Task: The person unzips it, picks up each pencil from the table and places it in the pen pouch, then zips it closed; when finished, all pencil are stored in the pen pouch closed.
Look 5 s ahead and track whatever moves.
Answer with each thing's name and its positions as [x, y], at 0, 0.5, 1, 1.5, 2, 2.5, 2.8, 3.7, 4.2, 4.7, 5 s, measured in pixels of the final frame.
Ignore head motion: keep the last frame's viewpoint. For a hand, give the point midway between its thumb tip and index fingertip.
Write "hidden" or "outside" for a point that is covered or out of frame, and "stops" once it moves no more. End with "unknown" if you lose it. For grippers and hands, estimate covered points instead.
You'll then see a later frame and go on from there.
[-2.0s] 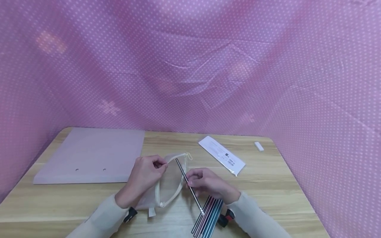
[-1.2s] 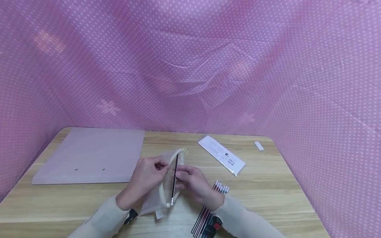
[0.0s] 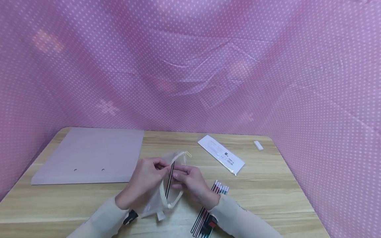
black striped pencil: [202, 209] [202, 209] [202, 209] [202, 209] [202, 209] [202, 209] [202, 209] [204, 208] [202, 204] [198, 177] [199, 188]
right hand: [169, 170] [171, 168] [171, 170] [186, 170] [196, 182] [199, 198] [202, 201] [205, 200] [202, 200] [198, 180] [194, 186]

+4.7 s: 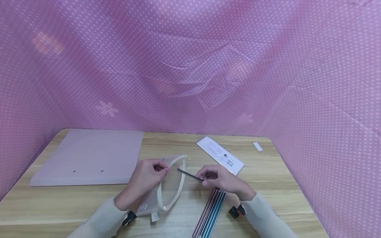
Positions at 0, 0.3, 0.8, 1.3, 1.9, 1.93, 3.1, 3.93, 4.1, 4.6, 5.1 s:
black striped pencil: [197, 178] [198, 189] [193, 182] [182, 181] [175, 185] [175, 185] hidden hidden hidden hidden hidden
right hand: [197, 180] [193, 186] [186, 178] [177, 175] [170, 175] [170, 175] [167, 177] [172, 174] [175, 173] [191, 169] [199, 181]

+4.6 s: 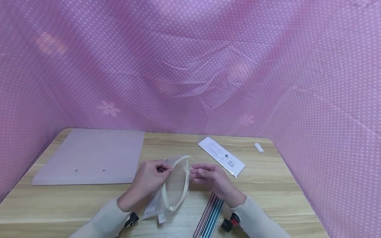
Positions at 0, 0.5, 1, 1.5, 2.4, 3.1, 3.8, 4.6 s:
pink striped pencil: [205, 211] [205, 211] [205, 211] [205, 211] [203, 209] [203, 182] [193, 184] [175, 187]
right hand: [192, 168] [200, 180] [203, 204] [206, 203] [204, 200] [200, 183] [187, 180] [170, 176]

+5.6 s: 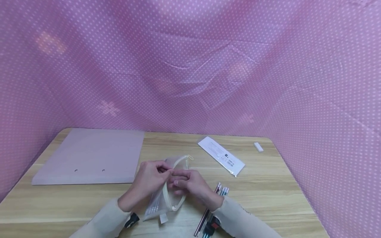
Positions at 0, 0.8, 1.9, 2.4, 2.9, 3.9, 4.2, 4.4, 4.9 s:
pink striped pencil: [206, 212] [206, 212] [206, 212] [206, 212] [207, 208] [200, 184] [203, 183] [200, 184] [190, 184]
right hand: [169, 177] [181, 172] [204, 183] [208, 204] [209, 201] [202, 185] [200, 184] [197, 184] [185, 179]

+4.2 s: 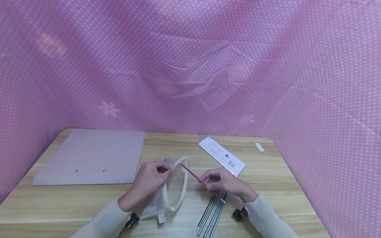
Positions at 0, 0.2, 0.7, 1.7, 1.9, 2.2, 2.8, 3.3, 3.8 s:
pink striped pencil: [203, 183] [200, 184] [190, 184] [173, 186] [173, 186] hidden hidden hidden hidden
right hand: [201, 185] [197, 184] [185, 179] [169, 178] [170, 178] [170, 178] [176, 174] [198, 167] [208, 193]

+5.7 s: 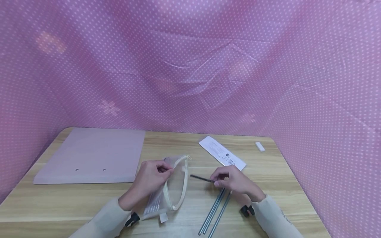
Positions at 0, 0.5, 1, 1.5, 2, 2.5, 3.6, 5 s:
dark green striped pencil: [208, 180] [201, 181] [187, 179] [181, 182] [176, 187] hidden hidden hidden
right hand: [209, 182] [198, 181] [183, 180] [177, 178] [172, 181] [173, 177] [200, 167] [216, 201]

